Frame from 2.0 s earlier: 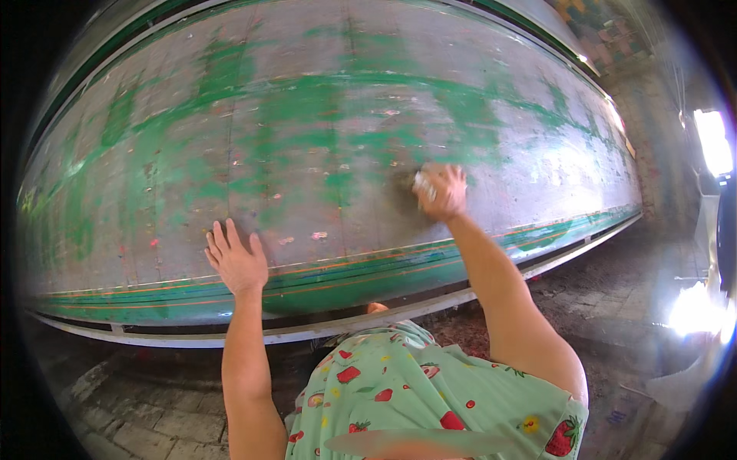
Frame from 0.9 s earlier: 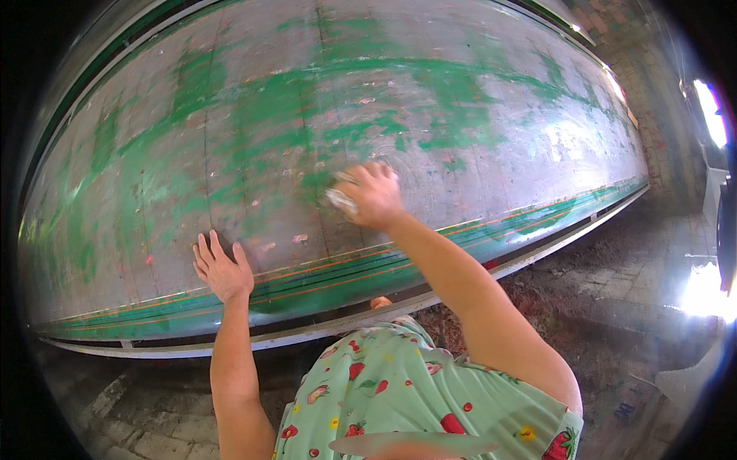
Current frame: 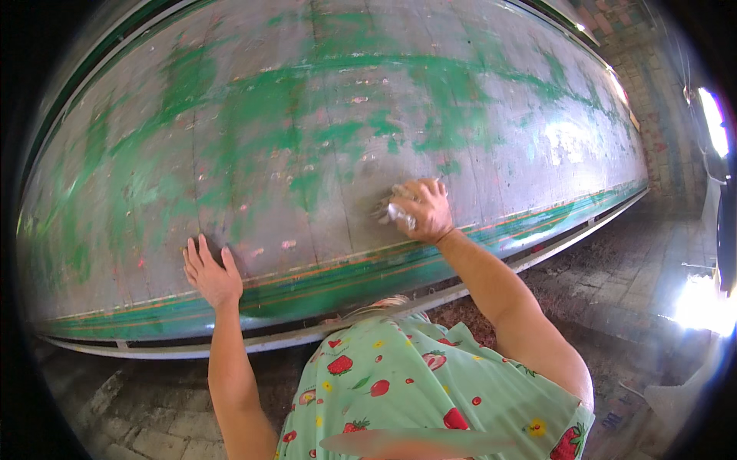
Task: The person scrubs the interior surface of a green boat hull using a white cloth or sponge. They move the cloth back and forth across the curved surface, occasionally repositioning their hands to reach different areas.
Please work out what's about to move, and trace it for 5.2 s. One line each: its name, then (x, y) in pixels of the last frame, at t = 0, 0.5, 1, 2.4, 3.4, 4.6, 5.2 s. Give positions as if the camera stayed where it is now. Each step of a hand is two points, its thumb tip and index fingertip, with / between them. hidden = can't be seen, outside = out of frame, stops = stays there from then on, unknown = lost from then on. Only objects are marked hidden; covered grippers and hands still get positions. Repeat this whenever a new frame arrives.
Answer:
white cleaning cloth: (403, 209) (328, 69) (392, 229) (435, 106) (252, 153) (143, 175) (210, 89)
left hand: (223, 250)/(199, 236) (223, 257)/(198, 242) (222, 248)/(199, 233) (223, 245)/(199, 231) (122, 275)/(109, 274) (120, 280)/(107, 278) (123, 282)/(108, 278)
right hand: (398, 217)/(393, 202) (317, 73)/(324, 63) (390, 233)/(380, 219) (417, 112)/(442, 99) (246, 156)/(254, 142) (147, 179)/(147, 165) (201, 100)/(215, 79)

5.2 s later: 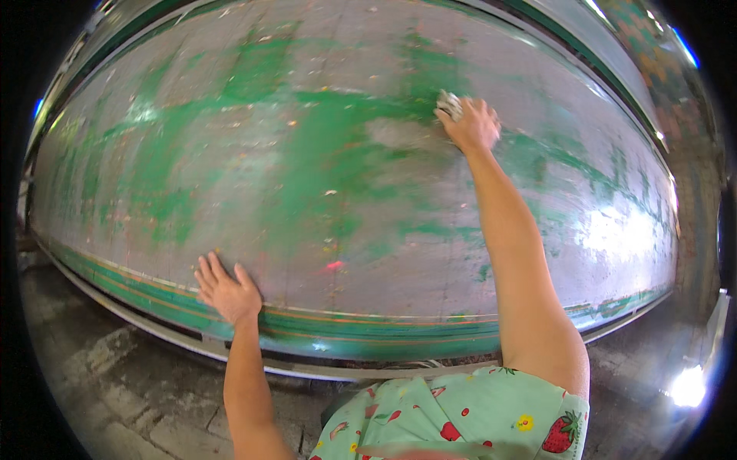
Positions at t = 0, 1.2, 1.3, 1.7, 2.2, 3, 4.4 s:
white cleaning cloth: (451, 108) (330, 252) (373, 288) (541, 223) (513, 274) (554, 191) (584, 230)
left hand: (236, 266)/(209, 253) (231, 250)/(205, 239) (228, 248)/(203, 237) (218, 249)/(195, 239) (217, 250)/(195, 239) (219, 263)/(197, 249) (222, 264)/(198, 250)
right hand: (439, 114)/(459, 101) (337, 262)/(331, 245) (373, 297)/(367, 284) (536, 224)/(548, 219) (505, 273)/(512, 261) (548, 192)/(558, 188) (572, 223)/(584, 219)

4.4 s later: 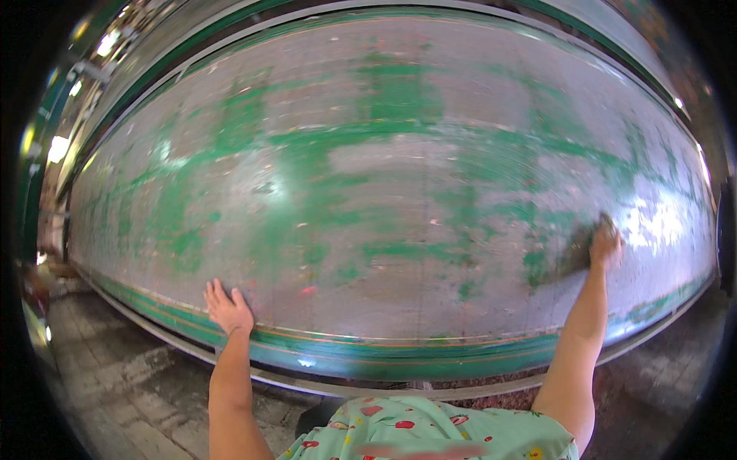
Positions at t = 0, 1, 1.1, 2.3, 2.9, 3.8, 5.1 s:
white cleaning cloth: (606, 227) (219, 295) (226, 297) (234, 145) (290, 140) (193, 221) (344, 287)
left hand: (234, 290)/(214, 279) (170, 268)/(161, 257) (168, 265)/(159, 255) (166, 267)/(155, 253) (163, 268)/(154, 254) (167, 259)/(157, 246) (172, 285)/(161, 275)
right hand: (592, 220)/(605, 213) (222, 290)/(212, 280) (231, 299)/(219, 289) (232, 150)/(235, 139) (285, 144)/(296, 132) (195, 226)/(195, 218) (333, 284)/(346, 275)

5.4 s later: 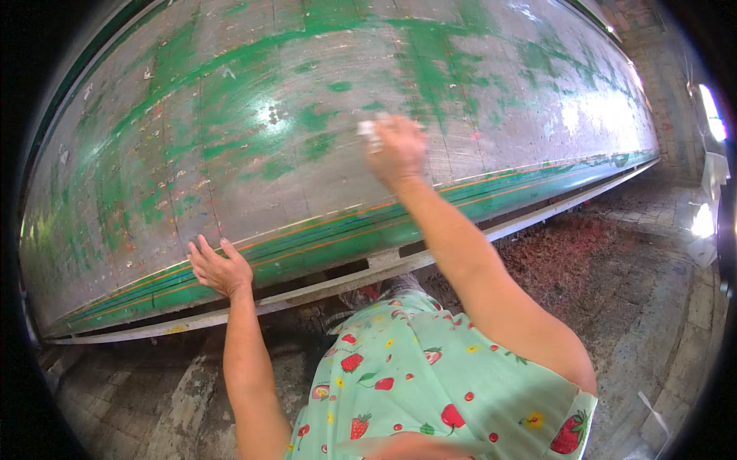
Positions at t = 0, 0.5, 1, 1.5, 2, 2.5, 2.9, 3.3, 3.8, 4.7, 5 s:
white cleaning cloth: (372, 133) (351, 205) (369, 80) (474, 102) (203, 140) (236, 237) (196, 145) (191, 79) (186, 213) (170, 84) (157, 107)
left hand: (222, 241)/(197, 236) (219, 243)/(198, 236) (212, 254)/(192, 245) (226, 254)/(202, 245) (242, 232)/(214, 226) (135, 266)/(122, 261) (118, 261)/(107, 258) (118, 266)/(107, 263) (119, 253)/(109, 251) (120, 265)/(108, 260) (120, 260)/(108, 257)
right hand: (368, 140)/(375, 127) (352, 209)/(346, 194) (371, 89)/(370, 73) (463, 103)/(472, 90) (198, 150)/(203, 132) (237, 242)/(227, 232) (196, 149)/(190, 137) (185, 84)/(190, 73) (186, 218)/(181, 203) (164, 93)/(169, 79) (153, 113)/(163, 97)

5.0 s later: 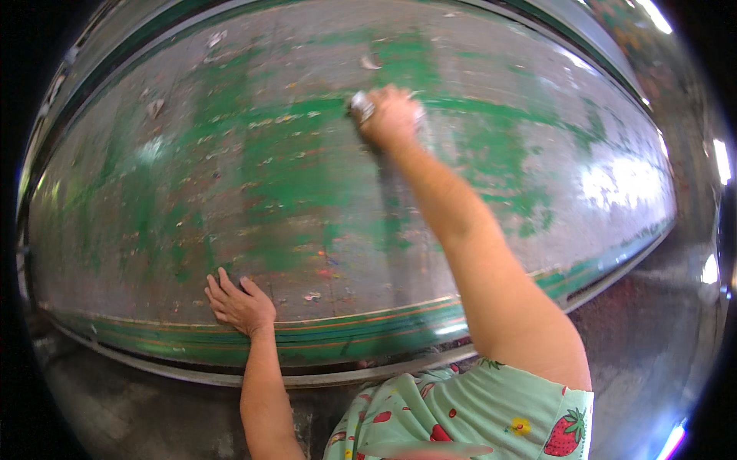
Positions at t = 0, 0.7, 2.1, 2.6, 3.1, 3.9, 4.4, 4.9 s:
white cleaning cloth: (364, 108) (456, 184) (324, 272) (392, 116) (416, 255) (394, 256) (321, 227) (355, 196)
right hand: (361, 113)/(372, 101) (449, 189)/(455, 170) (341, 276)/(319, 261) (378, 126)/(391, 101) (419, 270)/(404, 253) (400, 265)/(384, 249) (336, 234)/(325, 216) (357, 203)/(356, 184)

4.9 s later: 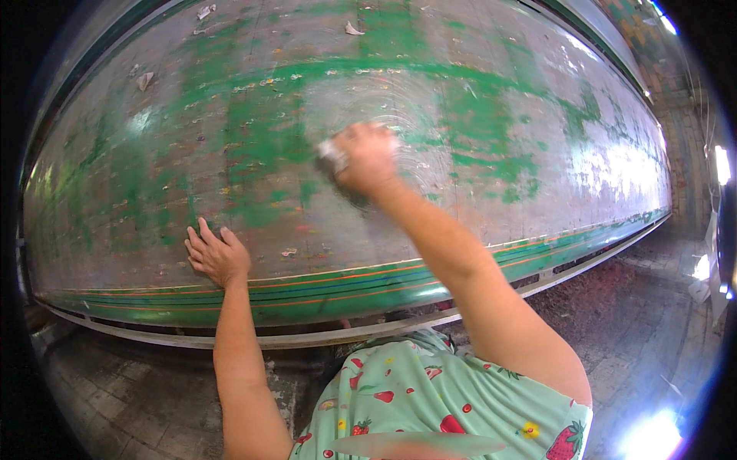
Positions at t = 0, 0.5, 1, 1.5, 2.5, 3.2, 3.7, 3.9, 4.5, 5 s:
white cleaning cloth: (335, 155) (511, 220) (327, 79) (227, 253) (220, 131) (250, 123) (127, 174) (221, 97) (151, 195) (242, 186)
left hand: (221, 229)/(198, 218) (212, 231)/(192, 219) (236, 226)/(208, 216) (136, 246)/(125, 235) (131, 254)/(120, 245) (129, 256)/(117, 246) (129, 261)/(117, 250) (129, 257)/(118, 247) (133, 245)/(122, 236) (116, 262)/(105, 255)
right hand: (337, 162)/(336, 143) (504, 218)/(512, 200) (317, 91)/(337, 73) (237, 263)/(221, 250) (218, 136)/(219, 123) (246, 127)/(249, 115) (130, 172)/(129, 162) (219, 103)/(226, 88) (148, 206)/(153, 186) (236, 189)/(243, 175)

